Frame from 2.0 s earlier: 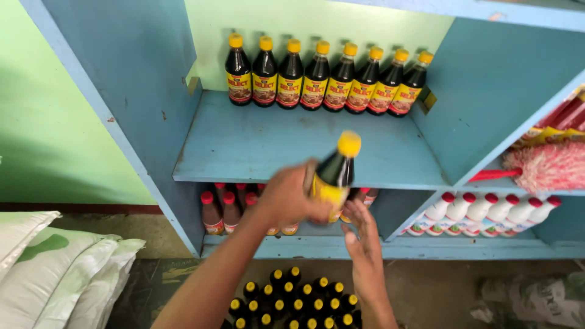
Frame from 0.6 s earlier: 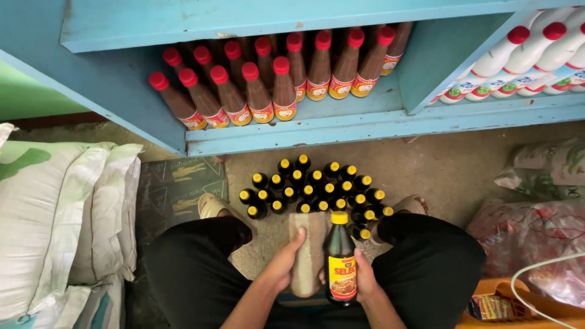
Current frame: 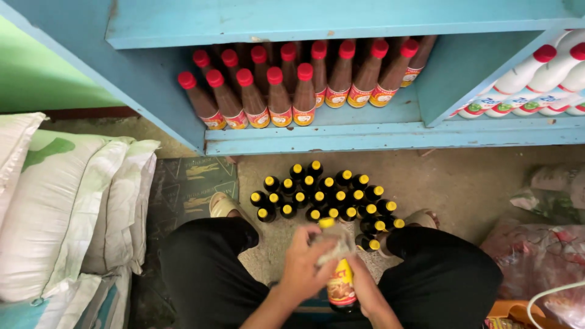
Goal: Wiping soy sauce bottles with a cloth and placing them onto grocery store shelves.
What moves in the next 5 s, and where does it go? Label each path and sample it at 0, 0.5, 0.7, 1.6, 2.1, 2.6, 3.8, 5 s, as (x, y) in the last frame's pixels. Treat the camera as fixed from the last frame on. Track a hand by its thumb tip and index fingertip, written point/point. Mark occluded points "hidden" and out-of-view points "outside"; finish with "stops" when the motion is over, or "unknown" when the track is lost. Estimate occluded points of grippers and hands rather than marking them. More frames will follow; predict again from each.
yellow-capped soy sauce bottle: (339, 272) (339, 273) (346, 250) (338, 285) (345, 285) (349, 274) (353, 266) (367, 264)
beige wiping cloth: (335, 247) (331, 241) (344, 279) (329, 251) (325, 260) (327, 252) (343, 270) (321, 271)
left hand: (336, 258)/(335, 239) (330, 256)/(330, 233) (341, 291)/(342, 272) (329, 264)/(328, 246) (324, 268)/(323, 249) (327, 268)/(328, 248) (342, 283)/(345, 261) (323, 283)/(327, 264)
right hand: (350, 254)/(335, 251) (358, 252)/(335, 253) (367, 242)/(342, 248) (346, 275)/(334, 259) (350, 280)/(334, 258) (366, 261)/(347, 259) (372, 257)/(346, 253) (394, 250)/(360, 239)

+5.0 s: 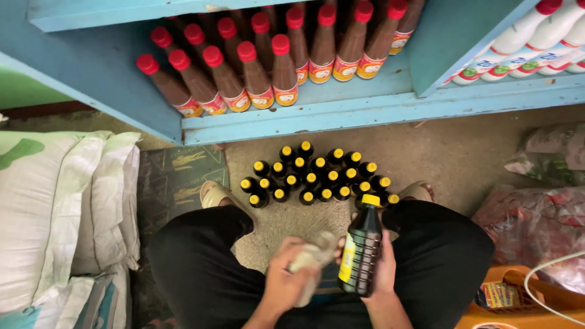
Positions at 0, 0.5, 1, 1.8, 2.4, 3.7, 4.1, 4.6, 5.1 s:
yellow-capped soy sauce bottle: (361, 247) (340, 256) (344, 271) (356, 243) (362, 232) (364, 230) (361, 229) (305, 233) (156, 96)
beige wiping cloth: (313, 260) (328, 252) (329, 249) (334, 251) (354, 279) (326, 278) (323, 283) (278, 254) (123, 136)
left hand: (315, 271)/(318, 251) (329, 268)/(330, 247) (326, 262)/(330, 240) (329, 265)/(333, 242) (351, 288)/(349, 269) (337, 259)/(320, 226) (334, 263)/(322, 234) (303, 273)/(291, 240) (152, 143)/(108, 70)
right hand: (388, 231)/(353, 222) (360, 243)/(338, 237) (364, 254)/(342, 244) (370, 243)/(347, 234) (380, 227)/(353, 218) (379, 232)/(355, 213) (367, 235)/(353, 214) (310, 253)/(313, 212) (150, 140)/(142, 45)

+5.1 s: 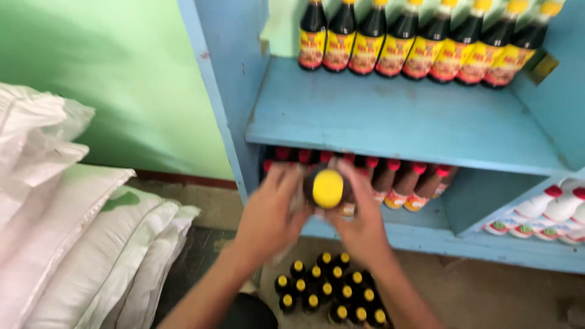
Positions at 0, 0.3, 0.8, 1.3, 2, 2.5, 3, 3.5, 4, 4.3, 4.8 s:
yellow-capped soy sauce bottle: (327, 189) (296, 99) (281, 61) (276, 46) (273, 38) (274, 38) (274, 37) (273, 38) (273, 37) (272, 37) (271, 33)
beige wiping cloth: (294, 206) (274, 176) (283, 149) (269, 136) (271, 125) (282, 122) (282, 122) (282, 122) (282, 123) (283, 124) (279, 120)
left hand: (306, 214)/(307, 171) (291, 127)/(273, 101) (284, 108)/(275, 93) (287, 87)/(273, 75) (284, 79)/(269, 60) (289, 77)/(267, 63) (287, 82)/(267, 60) stops
right hand: (313, 212)/(336, 165) (293, 121)/(315, 81) (291, 92)/(299, 75) (296, 94)/(292, 73) (296, 80)/(289, 65) (297, 86)/(291, 64) (294, 86)/(290, 64) (295, 85)/(288, 63) (296, 85)/(289, 63) (295, 84)/(287, 62) (295, 85)/(294, 73)

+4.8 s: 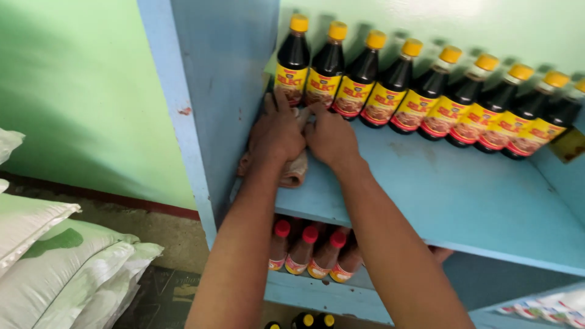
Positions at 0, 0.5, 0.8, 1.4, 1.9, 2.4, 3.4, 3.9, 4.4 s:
beige wiping cloth: (287, 166) (354, 259) outside outside outside outside outside outside outside
left hand: (300, 119)/(275, 92) (372, 236)/(365, 193) outside outside outside outside outside outside outside
right hand: (310, 126)/(309, 110) outside outside outside outside outside outside outside outside

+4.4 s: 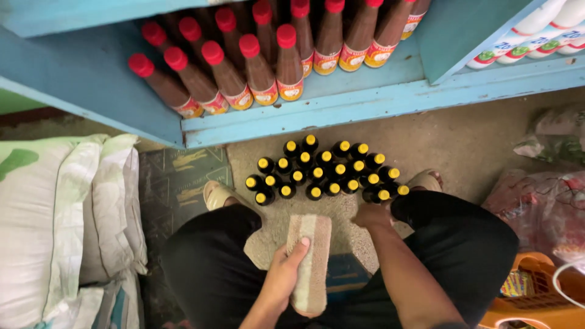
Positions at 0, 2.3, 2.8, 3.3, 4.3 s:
beige wiping cloth: (309, 263) hidden hidden hidden (335, 250)

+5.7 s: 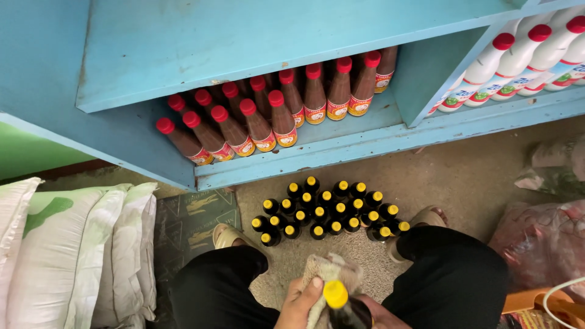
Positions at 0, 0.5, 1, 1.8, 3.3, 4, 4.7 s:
beige wiping cloth: (324, 277) (302, 280) (334, 285) (295, 271) (315, 294) stops
yellow-capped soy sauce bottle: (346, 311) (348, 290) (340, 308) (357, 294) (347, 310) stops
left hand: (318, 284)/(331, 287) (310, 281)/(306, 270) (331, 295)/(330, 279) (293, 266)/(297, 249) (315, 272)/(327, 271) stops
right hand: outside/(336, 314) (353, 301)/(341, 285) (351, 314)/(343, 299) (356, 320)/(350, 273) (358, 326)/(331, 284) stops

